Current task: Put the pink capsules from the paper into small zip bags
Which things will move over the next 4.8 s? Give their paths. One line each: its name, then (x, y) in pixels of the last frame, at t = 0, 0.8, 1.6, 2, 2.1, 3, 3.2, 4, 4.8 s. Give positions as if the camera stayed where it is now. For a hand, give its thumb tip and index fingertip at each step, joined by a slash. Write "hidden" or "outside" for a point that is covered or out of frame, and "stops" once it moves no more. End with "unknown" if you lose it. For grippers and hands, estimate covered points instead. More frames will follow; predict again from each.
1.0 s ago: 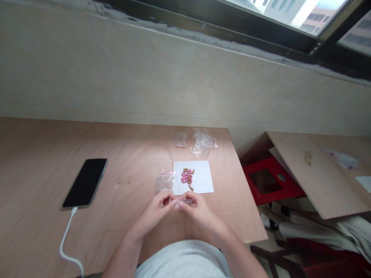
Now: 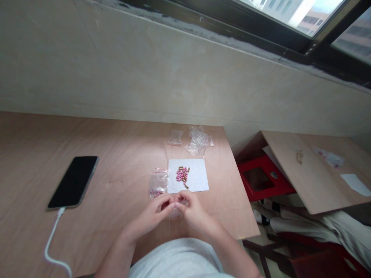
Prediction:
small clear zip bag: (174, 210) (164, 204) (154, 182) stops
small clear zip bag: hidden hidden hidden (200, 147) (200, 148) (180, 190) (177, 202) (174, 204) (170, 206)
left hand: (176, 203)/(175, 212) (158, 197)/(155, 205) (148, 189)/(146, 185) (149, 192)/(149, 188) (149, 192)/(148, 188) (169, 202)/(171, 203) (179, 209)/(180, 213) (176, 207)/(177, 212) (169, 208)/(162, 213)
right hand: (174, 205)/(176, 205) (172, 201)/(176, 196) (180, 174)/(177, 170) (199, 150)/(201, 147) (199, 150)/(201, 150) (180, 203)/(189, 205) (167, 218)/(179, 218) (169, 211)/(176, 215) (175, 209)/(177, 212)

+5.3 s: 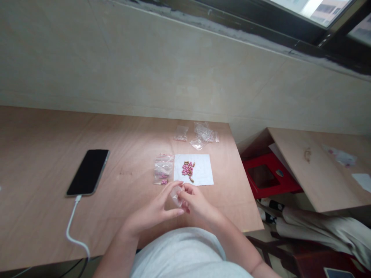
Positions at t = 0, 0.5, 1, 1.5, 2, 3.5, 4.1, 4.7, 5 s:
small clear zip bag: (177, 196) (172, 190) (172, 190) (168, 190) (168, 189) (173, 188) stops
left hand: (180, 208)/(182, 184) (176, 196)/(176, 179) (174, 195)/(176, 179) (169, 195)/(171, 179) (174, 195)/(173, 179) (175, 194)/(175, 179) stops
right hand: (178, 192)/(182, 196) (194, 181)/(194, 180) (182, 186)/(179, 183) (192, 163)/(191, 163) (193, 164)/(192, 165) (194, 165)/(192, 166) (184, 177)/(183, 178) (194, 165)/(192, 167) (193, 167)/(192, 167)

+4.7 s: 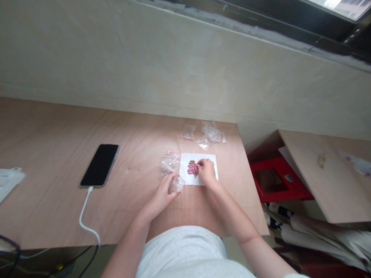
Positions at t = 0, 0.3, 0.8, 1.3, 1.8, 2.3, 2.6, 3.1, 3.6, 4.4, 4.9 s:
right hand: (199, 164)/(197, 166) (199, 166)/(198, 166) (195, 162)/(195, 162) (196, 163)/(196, 165) (182, 183)/(180, 181) (189, 180)/(188, 181) (194, 176)/(193, 178) (197, 163)/(197, 162) (195, 163)/(195, 164) (192, 177)/(192, 177) (199, 169)/(198, 170)

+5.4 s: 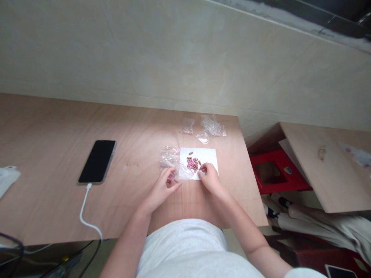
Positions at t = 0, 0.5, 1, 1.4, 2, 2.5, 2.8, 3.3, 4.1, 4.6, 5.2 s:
small clear zip bag: (180, 174) (183, 174) (188, 172) (186, 171) (186, 172) (185, 177) (185, 177) (184, 178) (180, 177) (181, 187) (181, 189)
left hand: (180, 183)/(178, 171) (183, 183)/(180, 173) (181, 183)/(182, 175) (175, 176)/(178, 172) (176, 176)/(179, 174) (179, 180)/(183, 179) (179, 181)/(183, 180) (176, 182)/(179, 178) (176, 180)/(180, 175) (178, 182)/(180, 185) (179, 183)/(178, 189)
right hand: (201, 172)/(201, 170) (197, 172)/(194, 177) (200, 169)/(198, 172) (200, 171)/(201, 169) (201, 166)/(201, 168) (194, 168)/(194, 172) (193, 169)/(191, 175) (196, 171)/(195, 169) (195, 178)/(190, 176) (188, 183)/(186, 183) (187, 182)/(190, 183)

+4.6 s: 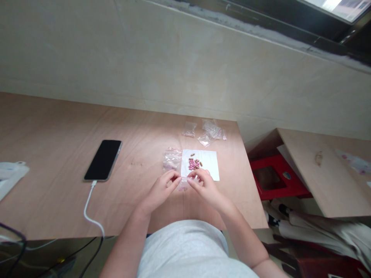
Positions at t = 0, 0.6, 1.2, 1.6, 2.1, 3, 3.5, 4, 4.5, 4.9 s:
small clear zip bag: (184, 184) (184, 186) (182, 192) (184, 191) (188, 185) (188, 181) (187, 186) (185, 188) (188, 182) (187, 180)
left hand: (182, 179)/(183, 183) (183, 180)/(181, 186) (187, 184)/(189, 192) (187, 184)/(186, 189) (186, 181)/(187, 180) (181, 179)/(182, 182) (186, 183)/(184, 190) (186, 186)/(182, 194) (183, 181)/(182, 185) (182, 179)/(183, 182)
right hand: (191, 180)/(189, 181) (190, 180)/(192, 181) (189, 182)/(191, 183) (191, 181)/(192, 182) (193, 180)/(193, 182) (196, 178)/(197, 178) (190, 182)/(188, 185) (189, 183)/(189, 186) (195, 178)/(198, 181) (192, 180)/(192, 176)

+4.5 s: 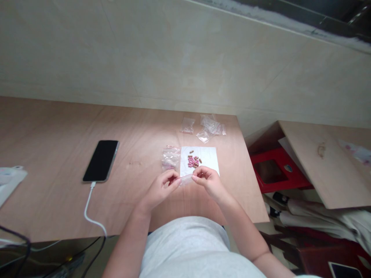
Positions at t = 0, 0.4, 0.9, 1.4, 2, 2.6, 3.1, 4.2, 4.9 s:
small clear zip bag: (186, 181) (185, 179) (184, 181) (181, 179) (178, 181) (168, 174) (167, 170) (166, 162) (166, 162)
small clear zip bag: (203, 137) (203, 137) (203, 137) (203, 137) (203, 137) (203, 137) hidden (177, 175) (183, 185)
left hand: (181, 180)/(180, 184) (180, 178)/(181, 181) (183, 178)/(185, 181) (180, 176)/(181, 180) (177, 175)/(178, 181) (165, 167)/(165, 165) (166, 160)/(169, 159) (178, 177)/(174, 183) (186, 180)/(181, 188)
right hand: (193, 177)/(196, 179) (190, 179)/(190, 174) (187, 178)/(187, 180) (187, 176)/(188, 177) (184, 176)/(186, 177) (194, 151)/(194, 146) unknown

